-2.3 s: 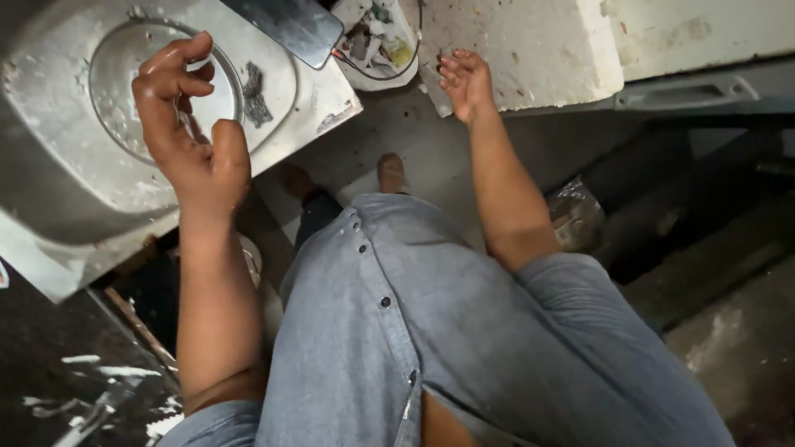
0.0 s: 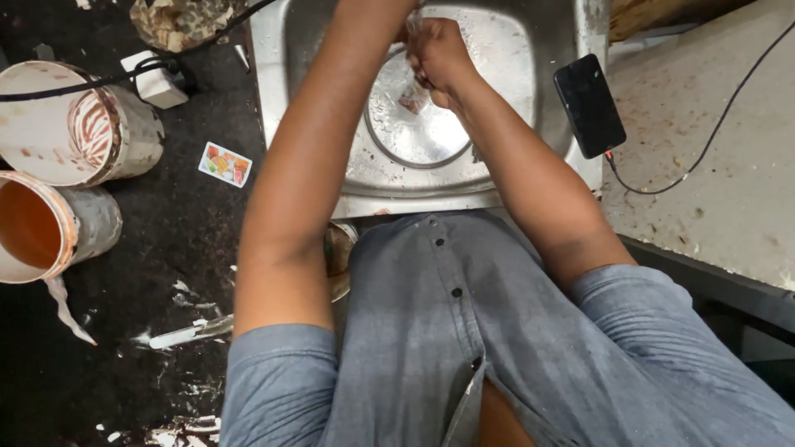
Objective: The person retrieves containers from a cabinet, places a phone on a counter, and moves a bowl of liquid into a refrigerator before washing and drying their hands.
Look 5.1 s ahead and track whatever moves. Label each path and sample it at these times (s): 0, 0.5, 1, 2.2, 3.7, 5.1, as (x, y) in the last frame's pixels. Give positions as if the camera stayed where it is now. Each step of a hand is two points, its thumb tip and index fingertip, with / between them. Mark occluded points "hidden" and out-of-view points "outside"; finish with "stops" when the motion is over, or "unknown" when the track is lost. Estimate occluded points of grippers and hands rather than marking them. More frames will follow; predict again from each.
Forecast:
white tub of orange liquid: (50, 227) (50, 227) (50, 227) (50, 227) (50, 227) (18, 207)
right hand: (408, 44)/(406, 47) (408, 46)/(408, 22) (433, 126)/(425, 101) (339, 270)/(324, 277) outside outside

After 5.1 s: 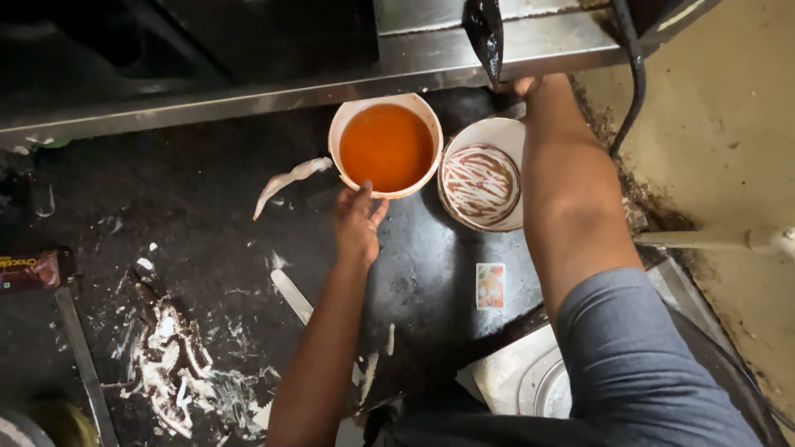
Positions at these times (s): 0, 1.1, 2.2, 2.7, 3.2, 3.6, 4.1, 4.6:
white tub of orange liquid: (385, 145) (399, 125) hidden hidden hidden hidden hidden hidden
left hand: (366, 187)/(364, 185) (381, 152)/(383, 154) (400, 76)/(412, 64) (423, 54)/(432, 39) (450, 40)/(450, 23) (445, 40)/(452, 30) (447, 62)/(446, 57) (425, 239)/(409, 209)
right hand: (534, 26)/(505, 32) outside (576, 6)/outside outside outside outside outside (536, 119)/(561, 99)

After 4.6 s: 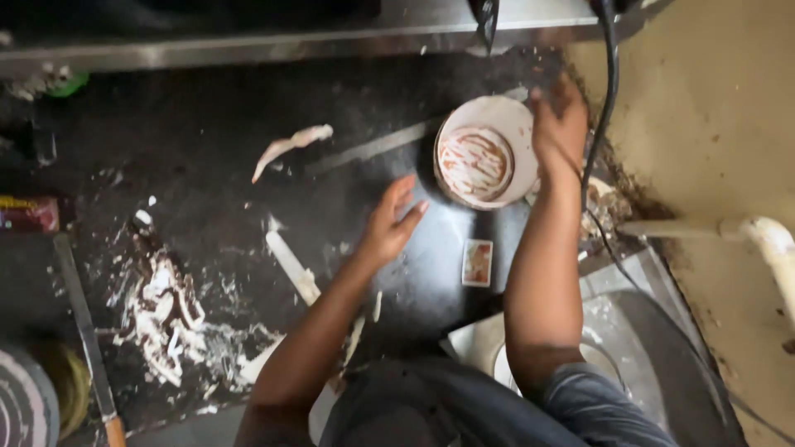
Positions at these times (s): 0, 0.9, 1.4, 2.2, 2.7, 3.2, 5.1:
empty white tub with brown streaks: (487, 151) (191, 290) outside outside hidden hidden hidden
left hand: (421, 209)/(408, 179) outside outside outside outside outside outside
right hand: (538, 98)/(564, 80) (248, 334)/(245, 314) outside outside outside outside outside

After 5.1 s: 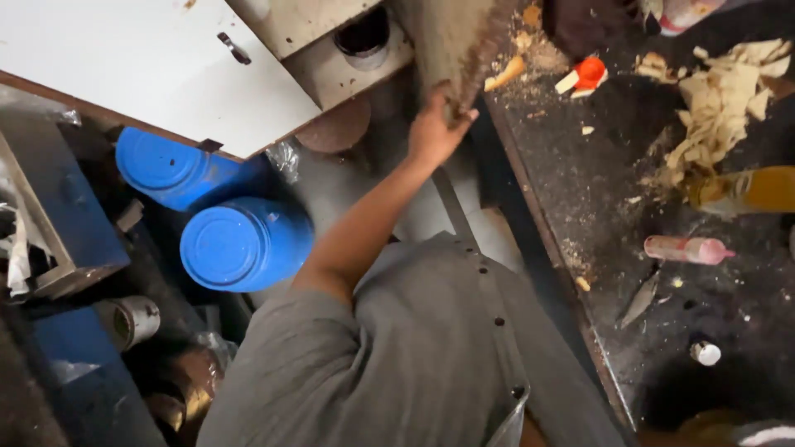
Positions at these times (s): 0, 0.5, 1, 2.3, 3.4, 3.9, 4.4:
white cabinet door: (457, 43) (572, 4) (486, 44) outside outside outside outside
white lidded Nugel bucket: hidden (401, 63) outside stops
bottle of yellow syrup: (745, 191) (745, 191) hidden (656, 159) (589, 143) stops
orange bottle cap: (590, 72) (590, 72) (590, 72) (590, 72) (707, 56) (621, 183) (655, 89)
left hand: (475, 113)/(446, 83) (416, 117)/(422, 98) (390, 111)/(415, 100) (516, 129)/(509, 55) (511, 118)/(516, 65) (510, 111)/(533, 54) (502, 113)/(526, 58)
right hand: outside (431, 78)/(438, 48) (212, 41)/(210, 25) (658, 132)/(678, 132) (716, 73)/(715, 47) (613, 182)/(642, 175) (632, 99)/(667, 69)

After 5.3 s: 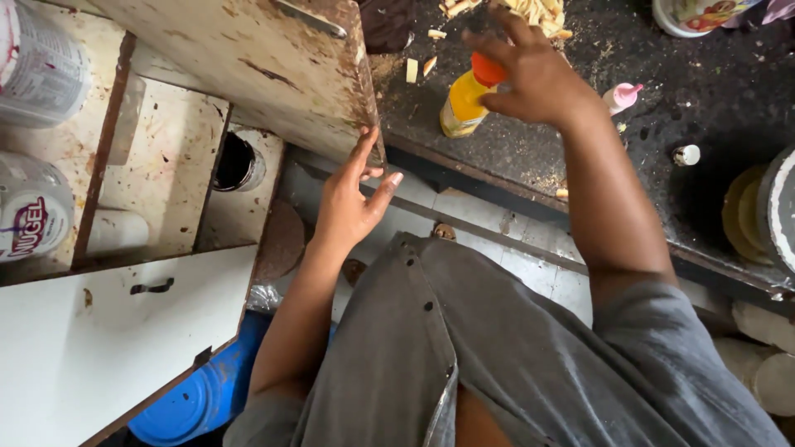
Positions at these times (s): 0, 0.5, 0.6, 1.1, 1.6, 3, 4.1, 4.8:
white cabinet door: (261, 68) (255, 63) (254, 65) (315, 91) (257, 113) (214, 88) (169, 122) (174, 85)
bottle of yellow syrup: (467, 102) (467, 102) (467, 102) (478, 134) (277, 225) hidden hidden hidden
orange bottle cap: (489, 67) (494, 63) (491, 69) (509, 106) (282, 211) hidden hidden hidden
small pink squeeze bottle: (621, 98) (621, 98) (621, 98) (621, 98) (621, 98) (610, 107) (40, 120) (27, 150)
left hand: (399, 176)/(374, 125) (401, 177)/(374, 125) (399, 175)/(365, 125) (382, 169)/(347, 123) (310, 235)/(237, 209) (350, 194)/(323, 173) (73, 119)/(8, 125) (273, 210)/(251, 171)
right hand: (488, 98)/(475, 37) (488, 92)/(487, 26) (483, 95)/(509, 8) (482, 130)/(484, 116) (252, 267)/(227, 220) (572, 121)/(637, 122) (269, 300)/(213, 230) (403, 162)/(401, 164)

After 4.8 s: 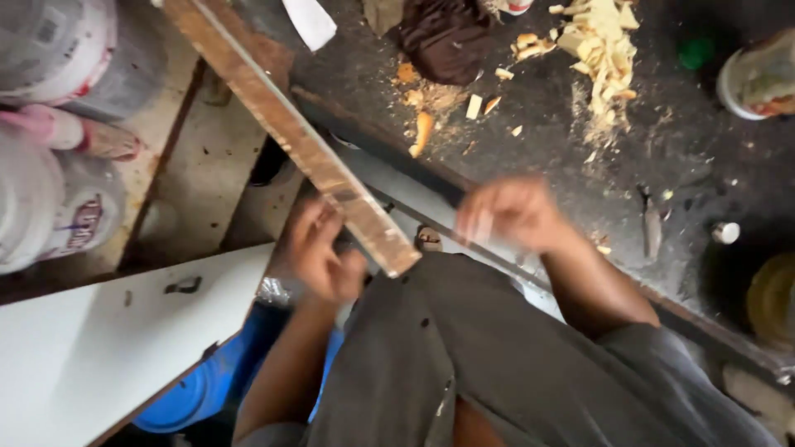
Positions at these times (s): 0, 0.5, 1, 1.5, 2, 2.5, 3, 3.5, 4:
white cabinet door: (286, 130) (363, 116) (158, 153) stops
white cabinet door: (118, 341) (118, 341) (118, 341) outside (50, 426) outside outside outside (126, 412)
white squeeze bottle with red tip: (512, 6) outside (539, 289) (262, 326) (236, 362) (155, 355) outside outside hidden
left hand: (353, 258)/(334, 215) (435, 221)/(400, 195) (218, 264)/(181, 286) (199, 288)/(199, 279) (200, 266)/(211, 261) (305, 389)/(298, 391) (302, 422)/(275, 424) (296, 353)/(260, 349) (246, 247)/(178, 261)
right hand: (484, 224)/(482, 226) outside (486, 205)/(493, 106) (298, 324)/(261, 260) (268, 365)/(218, 304) (187, 369)/(124, 304) (70, 362)/(6, 341) (265, 288)/(237, 267) (484, 183)/(489, 158)

